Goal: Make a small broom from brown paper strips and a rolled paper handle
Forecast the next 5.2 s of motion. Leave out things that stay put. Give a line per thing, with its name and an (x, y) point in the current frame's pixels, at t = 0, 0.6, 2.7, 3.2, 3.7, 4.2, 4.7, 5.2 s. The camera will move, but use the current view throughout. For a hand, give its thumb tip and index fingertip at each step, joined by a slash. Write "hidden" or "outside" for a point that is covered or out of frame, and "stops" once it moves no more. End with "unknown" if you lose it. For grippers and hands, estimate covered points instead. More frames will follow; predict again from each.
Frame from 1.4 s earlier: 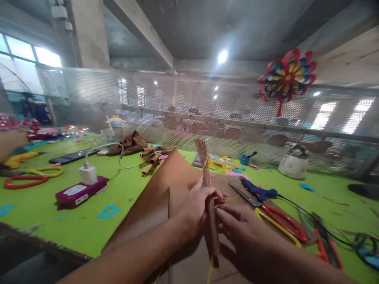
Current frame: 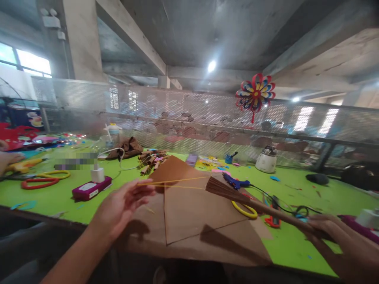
brown paper broom with rolled handle: (264, 208) (257, 206) (219, 217) (229, 225) (227, 230) (205, 233) (201, 234) (197, 224)
thin yellow string: (175, 183) hidden (229, 211) (229, 215) (225, 220) (205, 219) (200, 219) (199, 209)
left hand: (141, 183)/(149, 183) (166, 195)/(167, 167) outside unknown
right hand: (303, 233)/(306, 228) (301, 232)/(301, 226) (227, 250)/(222, 257) (235, 251)/(221, 251) (235, 254)/(222, 263) (219, 269)/(200, 278) (212, 267)/outside unknown

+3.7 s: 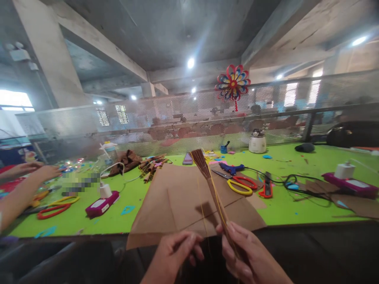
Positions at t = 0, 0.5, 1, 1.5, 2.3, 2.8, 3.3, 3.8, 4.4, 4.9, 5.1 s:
brown paper broom with rolled handle: (220, 209) (203, 215) (200, 218) (196, 211) (204, 218) (201, 218) (198, 218) (213, 217) (217, 214) (218, 215) (215, 218)
thin yellow string: (217, 201) (201, 205) (198, 207) (196, 199) (221, 171) (207, 196) (211, 197) (217, 199) (226, 203) (224, 204) (219, 214)
left hand: (191, 229)/(198, 237) (190, 179)/(198, 178) (205, 207)/(203, 202) (201, 211)/(203, 208) (210, 222)/(215, 222) (205, 217)/(213, 215) (203, 213)/(207, 214) (222, 229)/(214, 209) (215, 224)/(217, 216) (217, 226)/(218, 217) (218, 225)/(217, 214)
right hand: (227, 224)/(219, 234) (217, 239)/(206, 251) (212, 239)/(205, 259) unknown

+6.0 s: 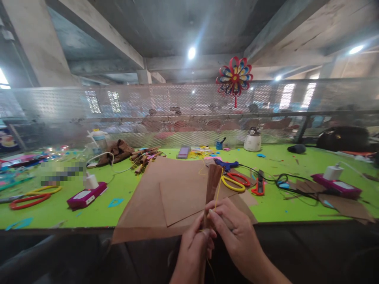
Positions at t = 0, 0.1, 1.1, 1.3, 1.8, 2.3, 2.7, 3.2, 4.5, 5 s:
brown paper broom with rolled handle: (207, 219) (207, 218) (197, 205) (200, 212) (200, 218) (188, 208) (199, 205) (205, 198) (242, 190) (235, 188)
thin yellow string: (217, 196) (219, 195) (217, 198) (214, 201) (211, 199) hidden hidden hidden hidden (251, 212)
left hand: (209, 223)/(212, 214) (204, 216)/(214, 222) (202, 196)/(206, 201) (204, 200)/(206, 206) (203, 207)/(203, 210) (194, 204)/(194, 201) (199, 211)/(201, 207) (203, 219)/(202, 198) unknown
right hand: (212, 215)/(210, 227) (215, 210)/(210, 224) (203, 250)/(196, 273) (194, 253)/outside (192, 261)/outside (220, 238)/(213, 232) (192, 210)/(188, 211) (198, 199)/(194, 205) (231, 185)/(229, 193) (228, 190)/(232, 202)

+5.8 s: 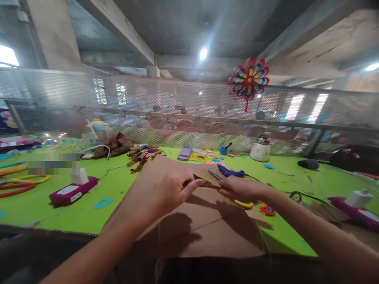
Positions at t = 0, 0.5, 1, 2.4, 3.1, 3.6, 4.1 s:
brown paper broom with rolled handle: (213, 186) (204, 190) (202, 188) (199, 189) (200, 190) (198, 192) (192, 192)
thin yellow string: (261, 233) (249, 226) (245, 221) (210, 193) (215, 192) (208, 197) hidden
left hand: (200, 182)/(194, 189) (202, 195)/(202, 197) (193, 190)/(192, 193) (190, 191)/(187, 196) (191, 193)/(192, 193) (192, 195)/(191, 195) (196, 196)/(192, 198)
right hand: (221, 192)/(225, 198) (209, 197)/(207, 204) (226, 193)/(227, 195) (235, 189)/(234, 192) (248, 188)/(237, 189) (248, 185)/(241, 183) (199, 198)/(199, 194)

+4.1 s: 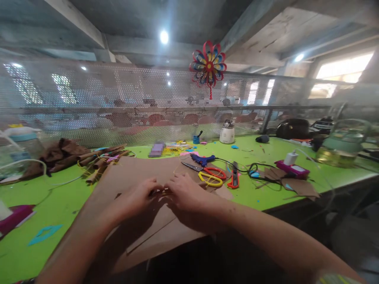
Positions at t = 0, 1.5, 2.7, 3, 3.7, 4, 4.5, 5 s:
brown paper broom with rolled handle: (161, 192) (165, 195) (165, 198) (163, 197) (165, 187) (163, 193) (166, 193) (167, 199)
small brown paper piece: hidden (282, 181) (189, 192) (185, 193) (174, 213) (177, 211) (176, 208) (175, 211)
left hand: (164, 195)/(162, 198) (160, 198)/(163, 195) (161, 199)/(166, 195) (161, 200)/(166, 198) (158, 190)/(165, 187) (158, 195)/(163, 192) (163, 197)/(168, 193) (164, 201)/(168, 201)
right hand: (167, 197)/(168, 192) (292, 186)/(287, 184) (198, 182)/(198, 185) (192, 190)/(185, 179) (185, 214)/(171, 218) (185, 209)/(176, 207) (187, 201)/(179, 200) (187, 214)/(189, 220)

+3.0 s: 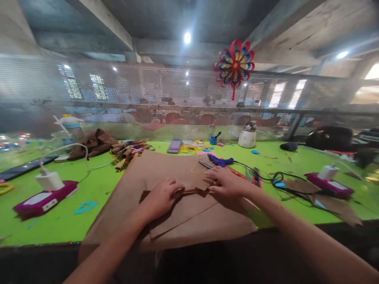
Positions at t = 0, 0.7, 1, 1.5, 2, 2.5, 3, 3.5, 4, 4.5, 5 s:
brown paper broom with rolled handle: (184, 190) (187, 181) (185, 186) (186, 187) (187, 192) (184, 192) (184, 190) (186, 194) (182, 196) (183, 197) (187, 195)
thin yellow string: hidden hidden hidden hidden (191, 195) (190, 191) (187, 196) (188, 198) (183, 201) (177, 203) (181, 200)
small brown paper piece: (204, 189) (196, 207) (197, 205) (196, 203) (195, 206) (189, 202) (190, 204) (190, 206) stops
left hand: (182, 192)/(186, 192) (180, 183)/(186, 181) (180, 187)/(184, 185) (184, 190)/(188, 187) (184, 194)/(188, 194) (183, 193)/(185, 196) (182, 197)/(189, 184) (183, 197)/(182, 200) (176, 194)/(181, 183) (177, 180)/(179, 180) (185, 198)/(184, 198)
right hand: (212, 188)/(204, 176) (207, 210)/(193, 211) (205, 205)/(196, 202) (206, 198)/(199, 196) (207, 210)/(208, 216) (199, 203)/(202, 212) (202, 206)/(187, 184) (194, 207)/(193, 195) (193, 197)/(196, 202) (193, 198)/(195, 203) (195, 198)/(194, 197)

